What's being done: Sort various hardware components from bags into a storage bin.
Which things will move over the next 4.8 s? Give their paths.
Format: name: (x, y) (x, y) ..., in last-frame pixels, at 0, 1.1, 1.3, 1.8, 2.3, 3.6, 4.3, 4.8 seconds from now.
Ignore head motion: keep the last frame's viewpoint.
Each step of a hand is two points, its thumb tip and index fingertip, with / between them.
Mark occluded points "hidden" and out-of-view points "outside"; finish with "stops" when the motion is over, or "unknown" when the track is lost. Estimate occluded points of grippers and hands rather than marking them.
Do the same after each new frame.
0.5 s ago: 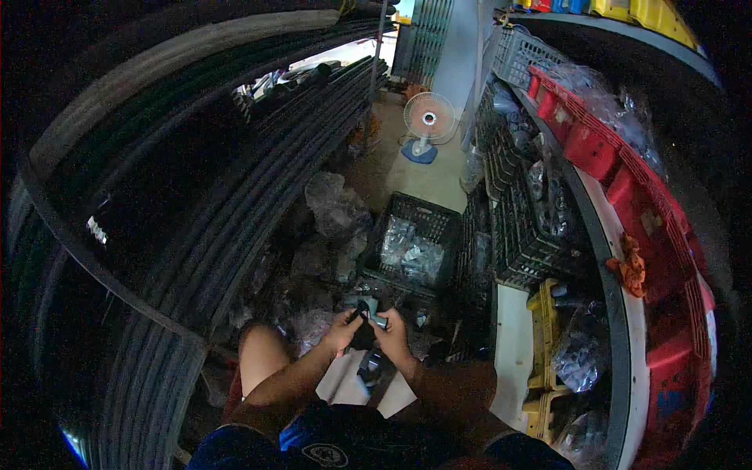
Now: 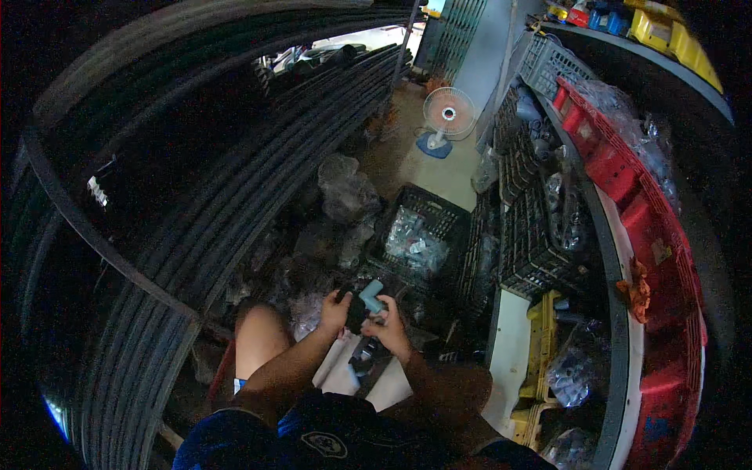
black cloth with white patches: (355, 313) (340, 299) (359, 310) (354, 318) (353, 331) (392, 319) (304, 290) (272, 296)
gray PVC tee fitting: (371, 296) (380, 295) (379, 304) (367, 311) (365, 315) hidden hidden hidden
gray PVC pipe fitting: (354, 377) (354, 377) (354, 377) (354, 377) (354, 377) (354, 377) (354, 377) (358, 360)
left hand: (350, 294)/(351, 296) (331, 280)/(347, 281) (352, 287)/(365, 290) (344, 293)/(356, 297) (357, 305)/(357, 307) (374, 290)/(395, 301) (299, 295)/(317, 290) (285, 324)/(286, 320)
right hand: (370, 318)/(380, 303) (382, 308)/(387, 298) (373, 317)/(380, 298) (367, 324)/(368, 306) (362, 329)/(365, 316) (363, 291)/(370, 281) (364, 362)/(370, 356) (337, 377)/(340, 382)

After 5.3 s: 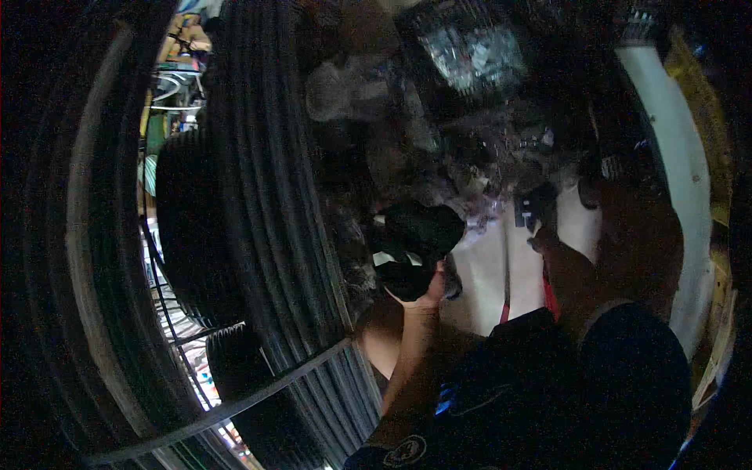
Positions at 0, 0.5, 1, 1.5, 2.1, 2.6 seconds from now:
black cloth with white patches: (414, 244) (413, 238) (462, 214) (458, 207) (464, 201) (461, 191)
gray PVC pipe fitting: (506, 223) (484, 201) (461, 197) (483, 192) (459, 177) (483, 195)
left hand: (395, 262)/(406, 242) (383, 240)/(397, 214) (433, 192)/(457, 186) (458, 195)/(449, 184) (442, 175)/(450, 175) (446, 170)/(440, 161)
right hand: (529, 241)/(535, 238) (499, 207)/(495, 196) (485, 219)/(460, 213) (481, 183)/(476, 184) (478, 200)/(461, 187) (485, 205)/(473, 173)

